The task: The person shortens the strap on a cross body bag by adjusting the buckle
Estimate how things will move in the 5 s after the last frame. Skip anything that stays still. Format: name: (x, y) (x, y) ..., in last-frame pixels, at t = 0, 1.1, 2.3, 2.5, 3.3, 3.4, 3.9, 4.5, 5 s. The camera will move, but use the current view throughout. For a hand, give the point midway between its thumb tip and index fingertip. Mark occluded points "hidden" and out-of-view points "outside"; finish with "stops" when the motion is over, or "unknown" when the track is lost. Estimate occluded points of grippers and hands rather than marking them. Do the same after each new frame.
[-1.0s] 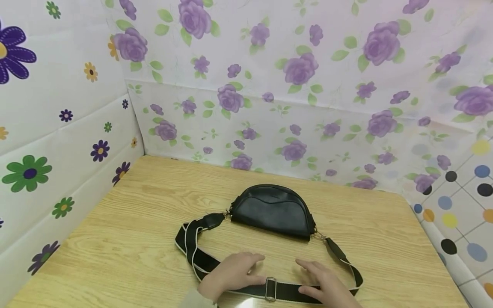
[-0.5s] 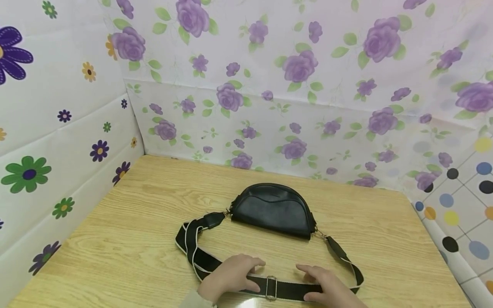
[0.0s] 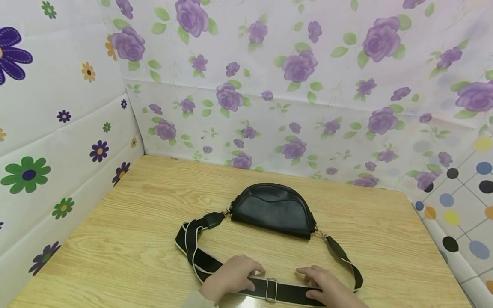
black bag strap with white edging and metal buckle: (271, 290) (271, 286) (272, 278) (273, 276) (272, 273) (272, 273) (273, 266) (272, 262) (272, 259)
left hand: (257, 279) (255, 275) (262, 263) (269, 265) (271, 270) (272, 270) (272, 262) (271, 259) (272, 255)
right hand: (296, 281) (298, 281) (298, 273) (298, 271) (297, 269) (298, 270) (295, 269) (292, 266) (289, 263)

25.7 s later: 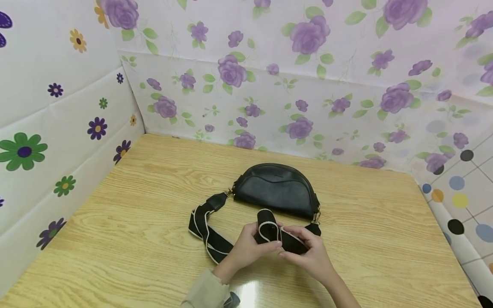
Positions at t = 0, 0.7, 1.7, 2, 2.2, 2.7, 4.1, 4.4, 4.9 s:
right hand: (278, 240) (281, 240) (279, 238) (279, 237) (278, 238) (282, 234) (283, 229) stops

